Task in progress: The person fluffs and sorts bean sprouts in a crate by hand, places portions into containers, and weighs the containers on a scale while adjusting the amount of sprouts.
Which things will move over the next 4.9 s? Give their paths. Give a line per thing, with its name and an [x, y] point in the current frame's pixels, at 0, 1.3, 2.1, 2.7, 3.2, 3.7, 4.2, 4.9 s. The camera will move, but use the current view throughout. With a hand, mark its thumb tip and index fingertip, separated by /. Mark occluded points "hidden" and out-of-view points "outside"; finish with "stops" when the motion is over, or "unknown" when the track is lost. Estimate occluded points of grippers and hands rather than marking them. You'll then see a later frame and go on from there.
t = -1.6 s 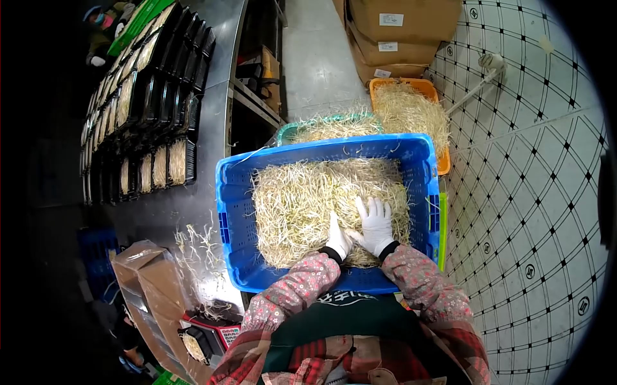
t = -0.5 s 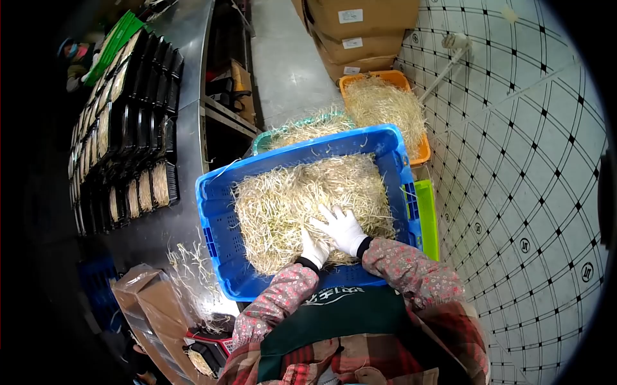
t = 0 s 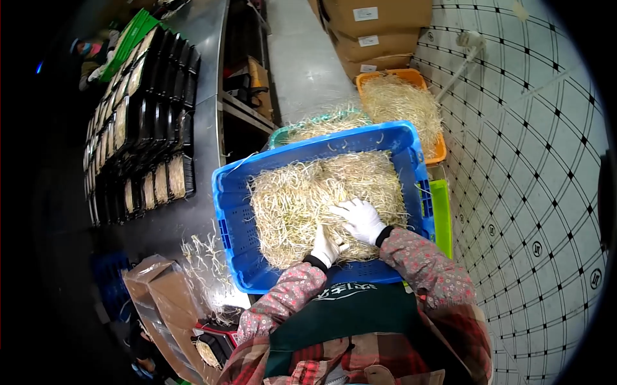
handful of bean sprouts: hidden [350, 212] [347, 201] [293, 197] [292, 193] [267, 122] hidden hidden
left hand: [319, 220]/[331, 223] [339, 223]/[327, 200] [289, 259]/[283, 223] [276, 240]/[257, 212] [272, 251]/[260, 233] [267, 253]/[258, 237] [332, 251]/[333, 234] [328, 215]/[346, 217]
right hand: [346, 223]/[331, 206] [380, 218]/[365, 192] [372, 214]/[365, 178] [306, 201]/[302, 176] [304, 195]/[303, 180] [279, 134]/[277, 107] [352, 175]/[358, 162] [338, 196]/[354, 195]

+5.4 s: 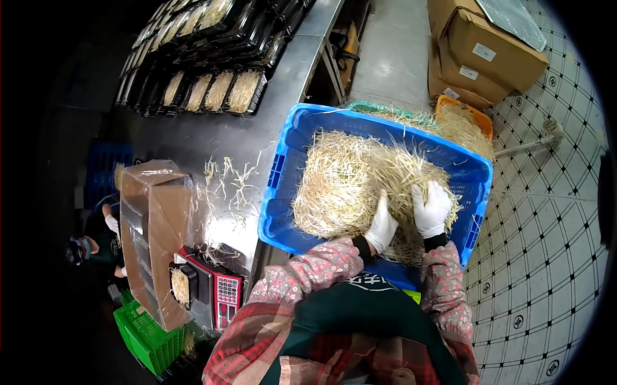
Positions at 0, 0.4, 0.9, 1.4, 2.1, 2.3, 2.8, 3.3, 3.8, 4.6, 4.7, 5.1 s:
left hand: [382, 191]/[397, 188] [344, 217]/[344, 198] [353, 194]/[360, 174] [349, 190]/[351, 172] [337, 234]/[347, 218] [352, 186]/[351, 177] [341, 203]/[343, 194] [342, 211]/[351, 193] [348, 231]/[350, 194] [338, 242]/[354, 211] [341, 226]/[348, 196] [347, 200]/[349, 152]
right hand: [411, 187]/[423, 184] [397, 165]/[404, 154] [362, 194]/[366, 172] [367, 173]/[372, 157] [362, 238]/[358, 221] [386, 185]/[384, 181] [386, 201]/[379, 194] [378, 205]/[373, 189] [374, 231]/[388, 193] [366, 194]/[370, 165] [367, 201]/[370, 161] [405, 201]/[425, 163]

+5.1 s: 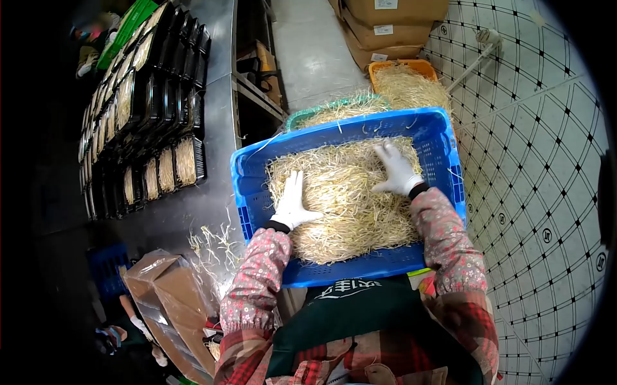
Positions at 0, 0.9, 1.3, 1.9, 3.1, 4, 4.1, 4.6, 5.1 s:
handful of bean sprouts: hidden hidden hidden hidden hidden hidden hidden [323, 210] [224, 321]
left hand: [320, 216]/[300, 172] [319, 212]/[317, 192] [320, 216]/[313, 182] [296, 229]/[288, 217] [340, 213]/[327, 174] [312, 215]/[306, 205] [305, 218]/[302, 207] [277, 297]/[275, 288] [230, 369]/[219, 371]
right hand: [376, 189]/[376, 143] [418, 85]/[426, 64] [438, 85]/[446, 53] [312, 218]/[304, 176] [351, 219]/[351, 175] [325, 212]/[326, 169] [330, 218]/[326, 181] [335, 208]/[329, 194] [249, 277]/[226, 260]

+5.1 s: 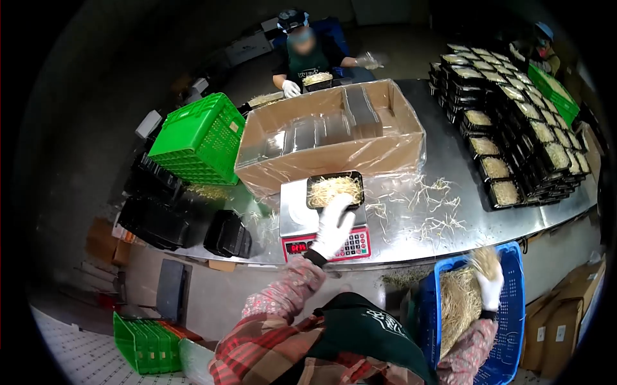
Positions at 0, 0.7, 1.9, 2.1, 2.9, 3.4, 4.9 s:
handful of bean sprouts: [484, 262] [389, 199] [380, 178] stops
left hand: [351, 215]/[347, 199] [332, 201]/[336, 185] [325, 191]/[323, 177] [328, 195]/[327, 182] [294, 177]/[295, 167] [328, 193]/[326, 180] [303, 198]/[297, 187]
right hand: [477, 271]/[489, 252] [393, 213]/[411, 184] [340, 200]/[332, 176] [355, 189]/[353, 186] [392, 172]/[387, 156] [359, 186]/[356, 183] [398, 168]/[399, 164]

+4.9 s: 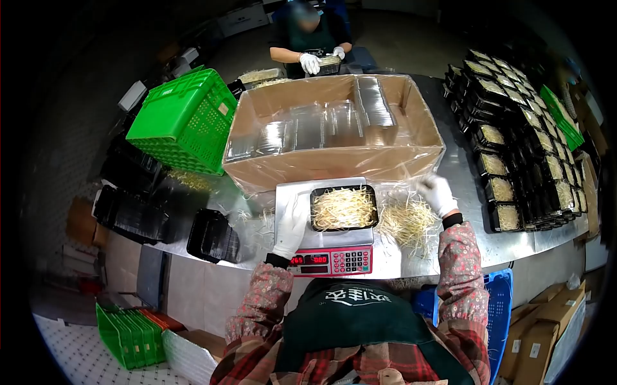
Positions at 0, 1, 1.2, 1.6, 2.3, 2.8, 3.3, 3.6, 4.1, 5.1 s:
black tray filled with bean sprouts: [343, 208] [343, 208] [343, 208] [343, 208] [343, 208] [345, 210] [342, 211] [343, 211] [353, 208] [498, 159]
clear plastic lid: hidden hidden hidden [352, 119] [330, 172] [345, 209] [342, 210] [344, 210] [361, 207] [499, 157]
left hand: [306, 213]/[299, 196] [359, 224]/[352, 194] [359, 225]/[353, 194] [362, 226]/[355, 193] [284, 189]/[274, 171] [322, 203]/[319, 190] [316, 197]/[318, 195] [316, 203]/[314, 199] [327, 224]/[325, 224] [322, 216]/[318, 211]
right hand: [416, 187]/[417, 182] [352, 138]/[355, 121] [353, 135]/[354, 130] [361, 129]/[361, 129] [395, 170]/[392, 139] [375, 196]/[376, 180] [360, 190]/[361, 192] [367, 192]/[368, 195] [385, 225]/[389, 223] [499, 163]/[499, 169]

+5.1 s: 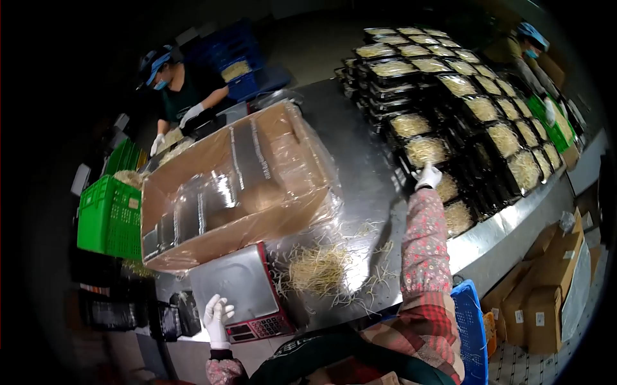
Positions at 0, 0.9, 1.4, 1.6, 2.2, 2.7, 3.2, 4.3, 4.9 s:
empty black plastic tray: [180, 316] [152, 314] [288, 255] [338, 253] [344, 271] stops
left hand: [217, 303]/[216, 295] [160, 326]/[158, 329] [270, 297]/[274, 292] [320, 283]/[329, 276] [397, 372]/[430, 364] [430, 340]/[450, 336] [396, 356]/[414, 341] [402, 358]/[413, 352] [393, 368]/[424, 346]
right hand: [427, 158]/[430, 163] [273, 310]/[268, 297] [311, 325]/[324, 307] [321, 363]/[329, 350] [393, 384]/[430, 367] [440, 360]/[462, 346] [405, 369]/[408, 359] [413, 370]/[418, 358] [398, 377]/[429, 360]

